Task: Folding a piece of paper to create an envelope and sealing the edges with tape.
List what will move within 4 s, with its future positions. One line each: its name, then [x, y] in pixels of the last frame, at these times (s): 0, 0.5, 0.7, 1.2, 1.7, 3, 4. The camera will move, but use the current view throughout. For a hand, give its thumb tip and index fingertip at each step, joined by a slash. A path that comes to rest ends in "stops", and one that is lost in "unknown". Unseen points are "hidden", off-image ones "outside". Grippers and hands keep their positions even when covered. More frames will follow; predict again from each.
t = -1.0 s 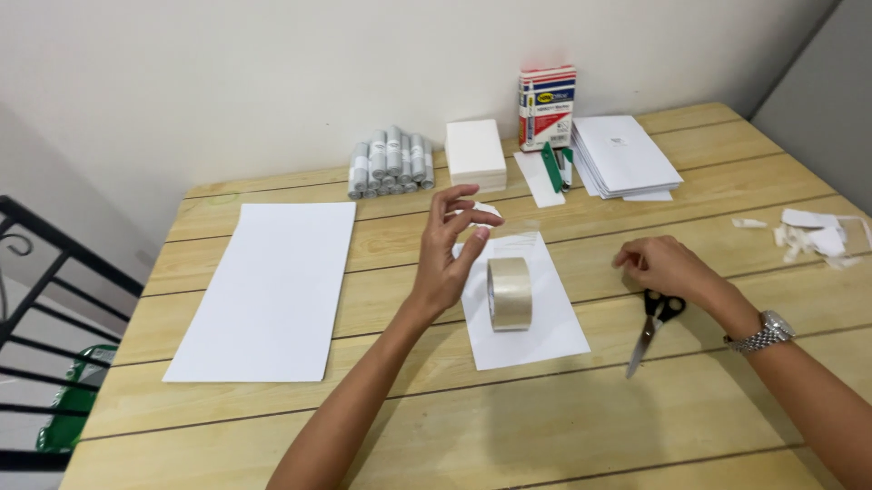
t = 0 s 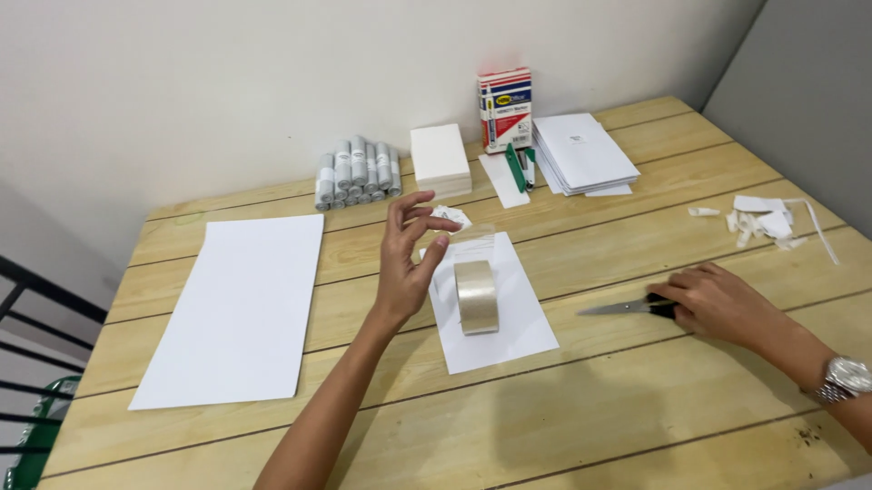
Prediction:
black-handled scissors: [640, 306] [588, 253] [556, 230] [523, 229] [530, 228] [531, 229] [553, 233]
roll of clear packing tape: [476, 297] [476, 297] [476, 297] [476, 297] [476, 297] [467, 293] [358, 298]
left hand: [444, 234]/[456, 227] [441, 239]/[456, 228] [444, 240]/[456, 229] [445, 249]/[456, 232] [443, 249]/[456, 233] [465, 294]/[416, 237] [369, 320]/[375, 253]
right hand: [679, 304]/[650, 287] [636, 282]/[604, 239] [612, 257]/[571, 213] [581, 245]/[537, 213] [581, 234]/[544, 213] [560, 244]/[540, 225] [575, 252]/[582, 244]

